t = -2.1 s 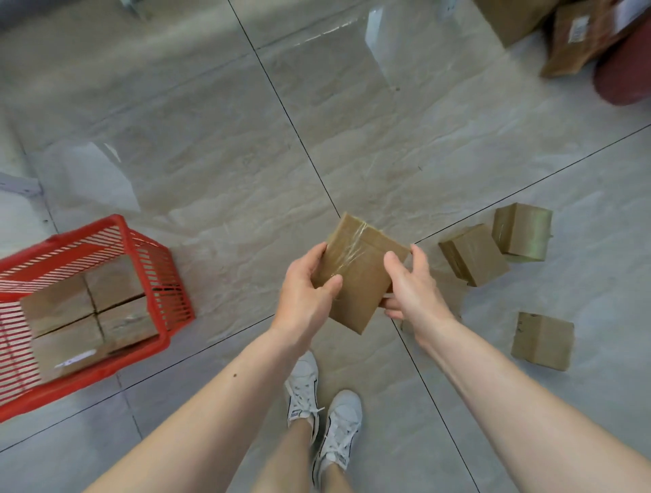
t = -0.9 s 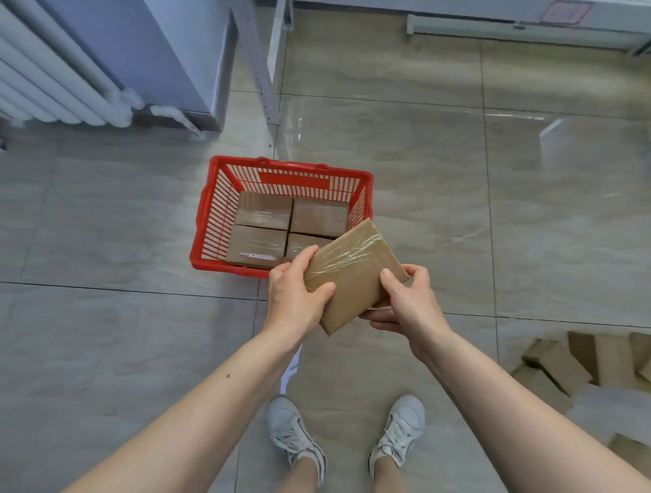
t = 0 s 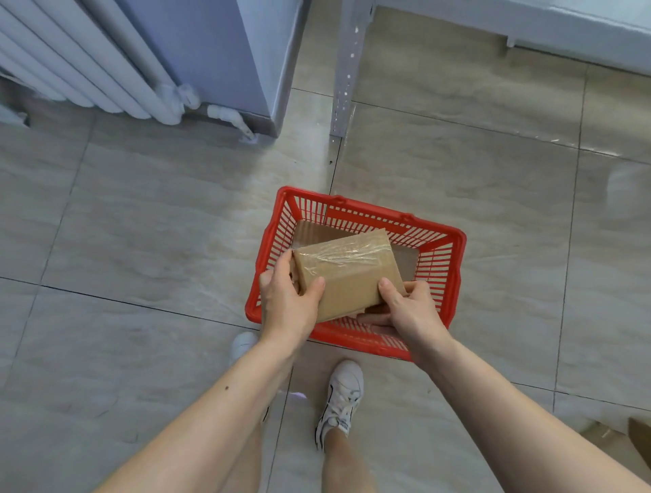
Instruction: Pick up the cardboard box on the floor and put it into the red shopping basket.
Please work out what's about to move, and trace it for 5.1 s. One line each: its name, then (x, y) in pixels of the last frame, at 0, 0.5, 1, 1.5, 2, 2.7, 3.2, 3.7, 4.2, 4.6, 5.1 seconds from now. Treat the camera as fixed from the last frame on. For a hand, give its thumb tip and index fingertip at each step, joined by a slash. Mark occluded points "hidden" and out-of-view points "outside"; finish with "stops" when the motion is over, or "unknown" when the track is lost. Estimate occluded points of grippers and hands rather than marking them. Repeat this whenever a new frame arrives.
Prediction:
cardboard box with wrinkled clear tape: (348, 274) (328, 249) (321, 238) (317, 235) stops
left hand: (327, 276)/(296, 247) (302, 254)/(303, 229) (301, 243)/(302, 225) (311, 242)/(303, 228) (375, 271)/(360, 251) outside/(529, 466) outside outside outside outside outside
right hand: (380, 277)/(386, 285) (347, 261)/(355, 267) (331, 252)/(340, 253) (350, 261)/(364, 267) (409, 298)/(411, 302) outside outside outside outside outside outside

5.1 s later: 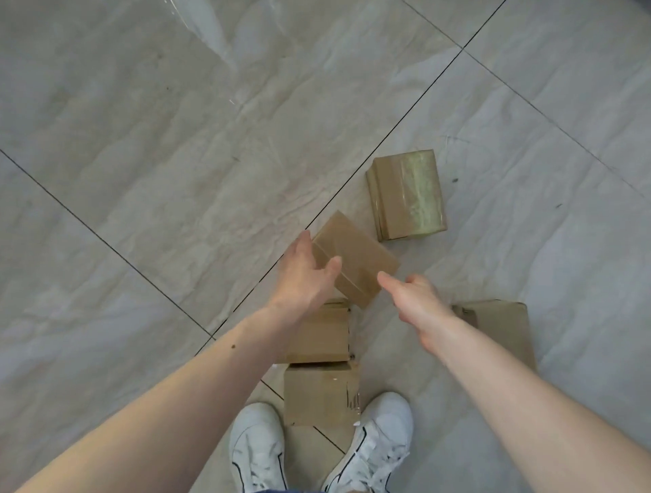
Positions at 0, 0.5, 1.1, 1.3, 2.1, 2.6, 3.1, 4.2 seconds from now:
cardboard box with a clear tape strip: (353, 258) (353, 254) (293, 200) (205, 234) outside outside outside outside
left hand: (337, 254)/(307, 229) (324, 254)/(295, 229) unknown
right hand: (378, 268)/(402, 275) (372, 267)/(382, 270) (293, 199)/(413, 157) unknown

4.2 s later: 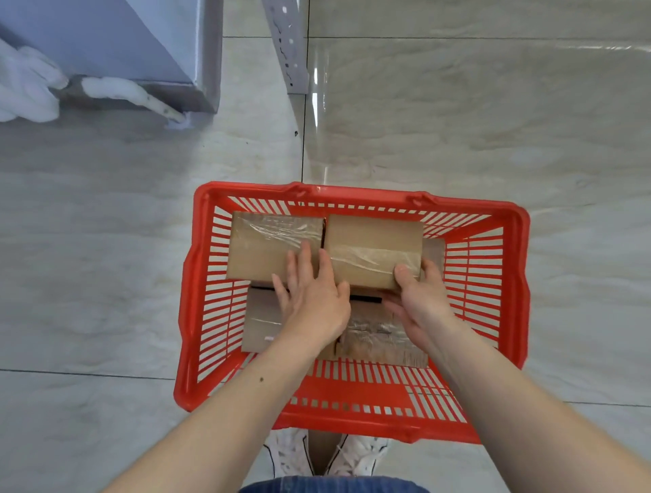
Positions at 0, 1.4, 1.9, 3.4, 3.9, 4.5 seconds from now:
right hand: (398, 266)/(412, 253) outside unknown

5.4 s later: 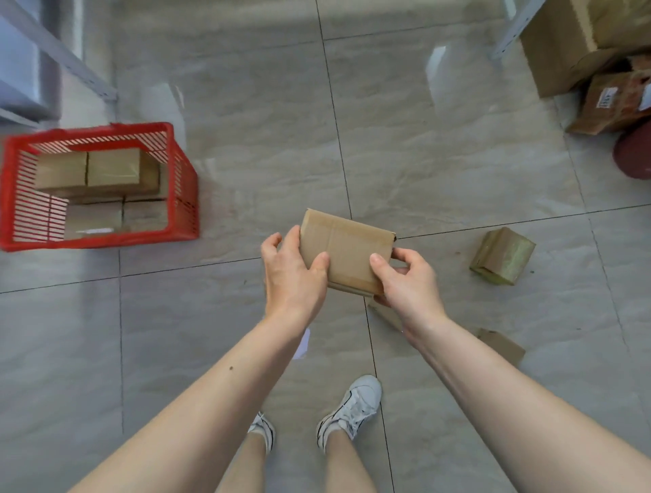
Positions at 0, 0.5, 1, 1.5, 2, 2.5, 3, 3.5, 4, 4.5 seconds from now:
plain brown cardboard box: (347, 252) (154, 255) (52, 213) outside (15, 198) (66, 216) stops
left hand: (323, 249)/(298, 222) (93, 263)/(82, 238) outside outside outside (30, 216)/(35, 209) (20, 206)/(24, 199) outside outside/(9, 168) (142, 256)/(162, 247)
right hand: (369, 254)/(381, 248) (158, 255)/(180, 244) (39, 198)/(61, 191) outside outside/(15, 177) (45, 208)/(70, 199) (42, 204)/(72, 195) outside/(10, 176) (32, 198)/(50, 199) (186, 290)/(198, 286)

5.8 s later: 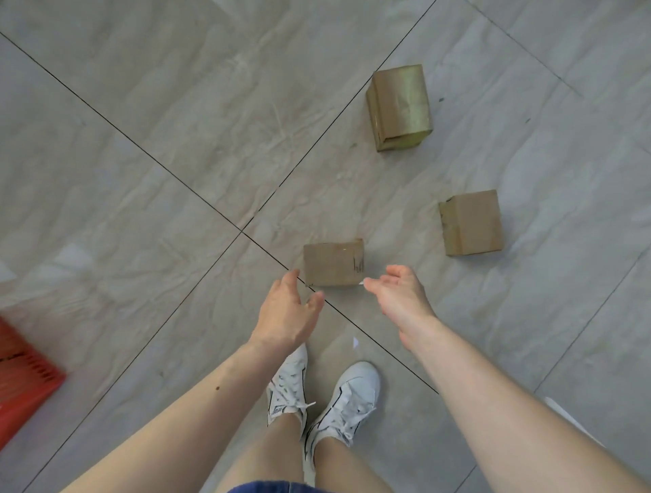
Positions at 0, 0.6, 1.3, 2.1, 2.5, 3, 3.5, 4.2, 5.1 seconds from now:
cardboard box with black print: (334, 263) (335, 260) (181, 259) outside outside outside outside outside outside
left hand: (320, 289)/(297, 266) (324, 263)/(308, 249) (68, 283)/(30, 239) unknown
right hand: (365, 279)/(384, 265) (345, 262)/(353, 252) (191, 230)/(198, 163) outside outside outside outside outside unknown

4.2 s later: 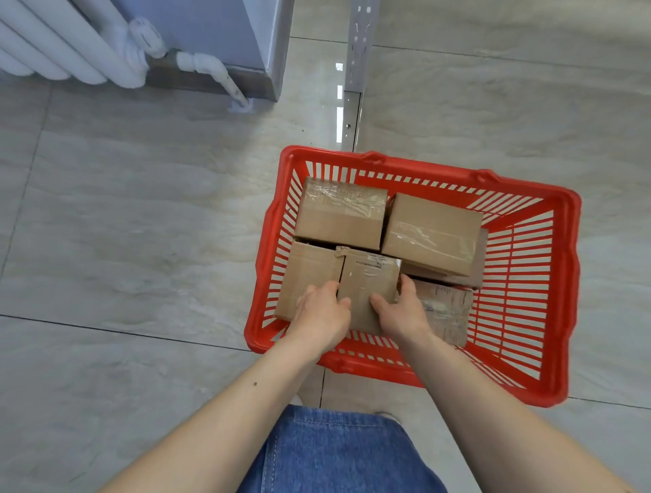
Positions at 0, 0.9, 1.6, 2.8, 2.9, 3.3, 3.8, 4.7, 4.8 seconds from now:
cardboard box with black print: (367, 291) (352, 272) (352, 272) (352, 272) (352, 272) (352, 272) hidden hidden hidden

